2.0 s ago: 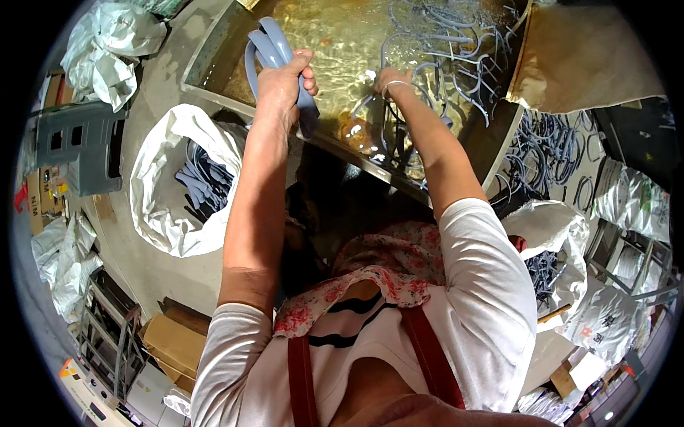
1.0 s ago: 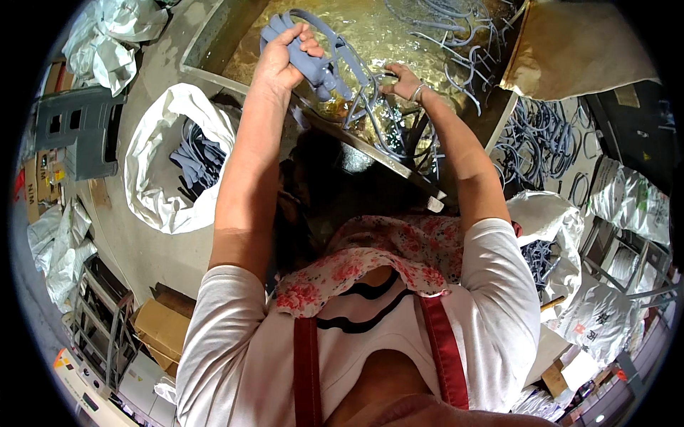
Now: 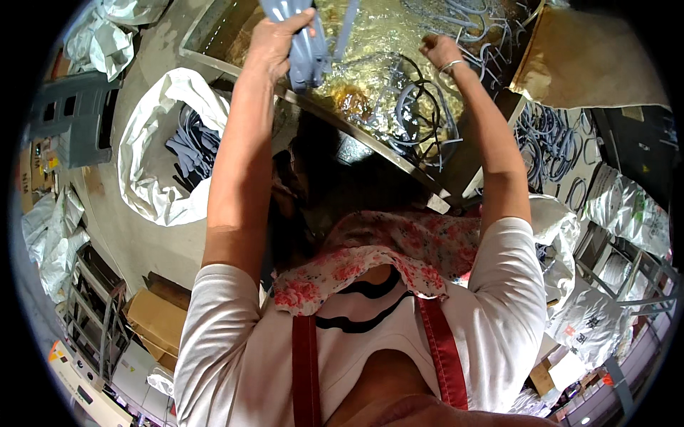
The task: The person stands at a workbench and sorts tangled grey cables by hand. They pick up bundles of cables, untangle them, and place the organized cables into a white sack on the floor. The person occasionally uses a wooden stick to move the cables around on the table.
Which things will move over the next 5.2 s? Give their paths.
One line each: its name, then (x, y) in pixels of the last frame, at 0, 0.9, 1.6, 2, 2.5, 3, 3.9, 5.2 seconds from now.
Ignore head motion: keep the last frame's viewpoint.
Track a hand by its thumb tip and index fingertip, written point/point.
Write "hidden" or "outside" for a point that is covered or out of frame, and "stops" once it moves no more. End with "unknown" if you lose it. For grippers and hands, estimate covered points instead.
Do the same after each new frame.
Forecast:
bundle of grey curved strips: (302, 37) (315, 18) (334, 42) (332, 35) (370, 55) (329, 39) (317, 33) (352, 42)
left hand: (313, 15)/(310, 15) (338, 23)/(333, 24) (353, 21)/(351, 24) (347, 26)/(344, 31) (406, 51)/(392, 60) (326, 5)/(325, 10) (321, 15)/(322, 21) outside/(357, 7)
right hand: (419, 47)/(423, 38) (484, 52)/(477, 41) (530, 124)/(524, 109) (417, 105)/(414, 101) (412, 78)/(428, 72) (455, 126)/(450, 109) (433, 57)/(442, 66) (397, 90)/(398, 95)

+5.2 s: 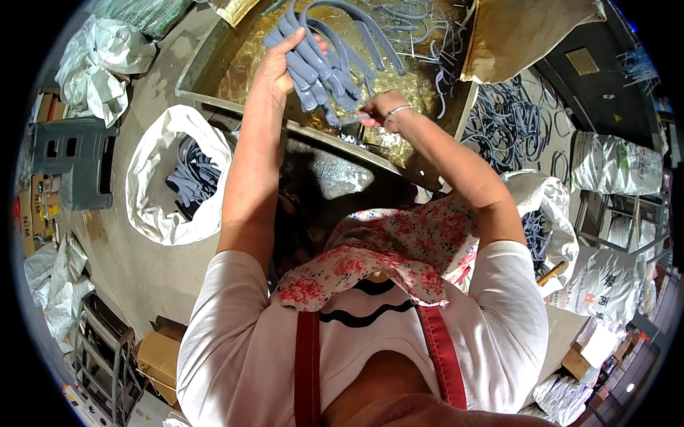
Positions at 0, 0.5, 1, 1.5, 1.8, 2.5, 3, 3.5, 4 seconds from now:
bundle of grey curved strips: (315, 62) (311, 57) (308, 59) (354, 75) (349, 78) (320, 86) (352, 86) (362, 94) (341, 86)
left hand: (302, 30)/(315, 35) (281, 30)/(297, 31) (262, 31)/(277, 30) (329, 30)/(350, 41) (335, 40)/(351, 50) (289, 36)/(302, 34) (333, 36)/(345, 48) (348, 47)/(361, 53) (303, 40)/(320, 40)
right hand: (360, 99)/(363, 104) (329, 87)/(338, 78) (546, 209)/(558, 199) (415, 62)/(412, 71) (424, 61)/(427, 70) (535, 168)/(531, 176) (390, 66)/(387, 61) (431, 49)/(439, 47) (533, 123)/(547, 127)

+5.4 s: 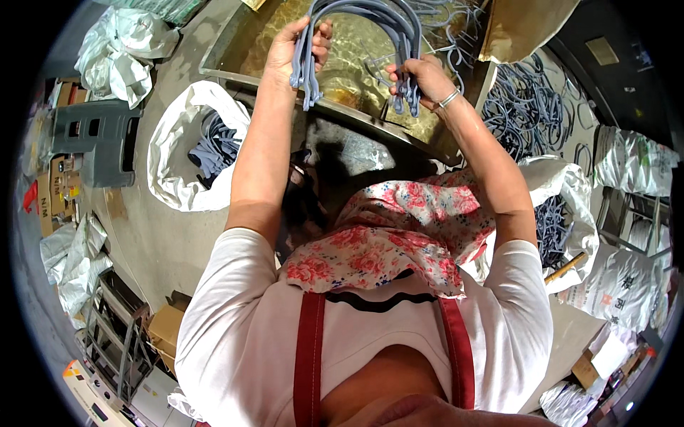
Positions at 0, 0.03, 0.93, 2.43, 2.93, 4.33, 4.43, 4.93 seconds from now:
bundle of grey curved strips: (358, 11) (359, 8) (307, 25) (255, 139) (281, 134) (293, 132) (295, 132) (303, 137)
left hand: (304, 19)/(329, 22) (304, 20)/(329, 23) (286, 25)/(317, 21) (202, 202)/(192, 204) (202, 206)/(190, 199) (217, 155)/(213, 145) (217, 156)/(217, 148) (216, 148)/(210, 149)
right hand: (401, 64)/(397, 69) (402, 62)/(399, 66) (397, 57)/(408, 33) (228, 106)/(230, 103) (246, 97)/(250, 95) (263, 79)/(266, 67) (264, 80)/(268, 67) (278, 81)/(282, 70)

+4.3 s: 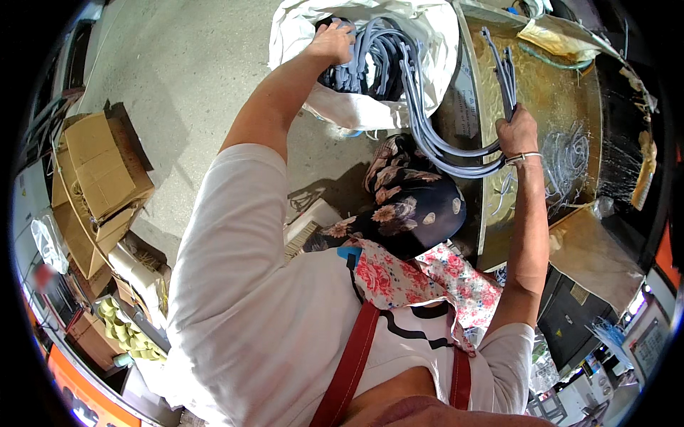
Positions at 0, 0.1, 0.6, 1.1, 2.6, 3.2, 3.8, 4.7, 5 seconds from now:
bundle of grey curved strips: (460, 162) (461, 165) (458, 175) (458, 180) (468, 157) (385, 93) (370, 62) (360, 52) (358, 46)
single grey curved strip: hidden hidden hidden hidden outside (278, 36) (269, 20) (274, 20) (278, 24)
left hand: (346, 51)/(353, 38) (346, 51)/(351, 45) (355, 45)/(343, 36) (337, 51)/(340, 45) (290, 18)/(301, 27) (303, 54)/(295, 58) (310, 64)/(305, 68) (320, 72)/(313, 70) (324, 77)/(316, 75)
right hand: (505, 119)/(512, 113) (505, 120)/(512, 115) (505, 134)/(512, 130) (504, 144)/(511, 140) (510, 126)/(512, 125) (418, 77)/(418, 84) (384, 84)/(402, 78) (348, 79)/(361, 67) (313, 73)/(316, 51)

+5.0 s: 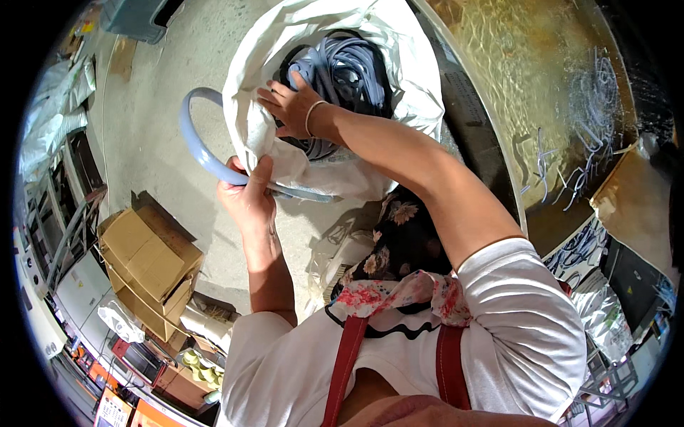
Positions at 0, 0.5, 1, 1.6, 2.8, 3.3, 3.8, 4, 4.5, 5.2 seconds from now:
long wooden stick: hidden hidden hidden outside (474, 360) (478, 366) (557, 369) (583, 347) (644, 266) (640, 236)
single grey curved strip: (192, 139) (183, 142) (187, 139) (622, 188) hidden hidden hidden hidden hidden hidden
tangle of grey strips: (591, 107) (591, 107) (591, 107) (591, 107) (591, 107) (591, 107) (591, 107) (591, 107) (598, 102) (574, 99)
left hand: (263, 158)/(254, 161) (246, 152)/(239, 149) (246, 139)/(238, 144) (450, 352)/(440, 340) (565, 203)/(560, 200) (569, 207)/(564, 204) (570, 233)/(565, 228) (569, 233)/(562, 226) (556, 223)/(552, 217) (554, 227)/(551, 222)
right hand: (279, 127)/(271, 104) (300, 119)/(303, 92) (309, 112)/(331, 72) (551, 243)/(604, 185) (471, 346)/(464, 350) (463, 360)/(455, 359) (533, 383)/(541, 381) (577, 341)/(590, 332) (644, 201)/(644, 195) (600, 159)/(601, 161)

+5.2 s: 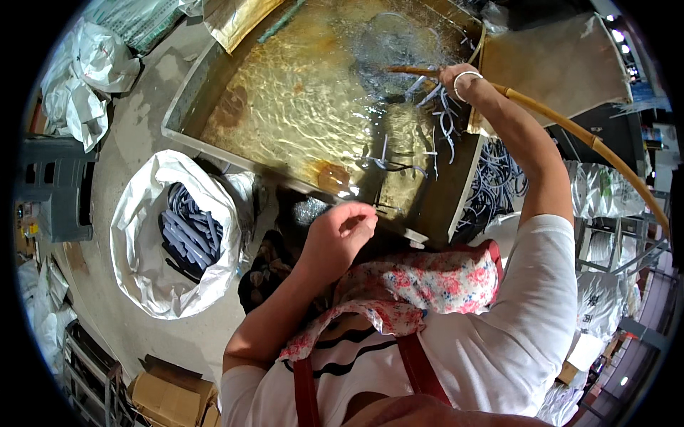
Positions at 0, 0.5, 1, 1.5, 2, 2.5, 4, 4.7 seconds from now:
long wooden stick: (540, 107) (540, 207) (572, 206) (551, 245) (538, 336) (498, 318) hidden hidden
tangle of grey strips: (393, 59) (373, 100) (361, 148) stops
single grey curved strip: hidden hidden hidden hidden hidden hidden (451, 174) (358, 115)
left hand: (372, 222)/(374, 216) (389, 206)/(389, 200) (383, 198)/(380, 195) (351, 163)/(351, 157) (338, 154)/(339, 151) (313, 134)/(305, 126) (382, 183)/(382, 151) (364, 147)/(356, 165)
right hand: (446, 86)/(449, 86) (455, 169)/(452, 164) (531, 151)/(521, 128) (495, 191)/(490, 182) (517, 364)/(525, 358) (515, 287)/(517, 284) (434, 188)/(429, 183) (435, 111)/(433, 109)

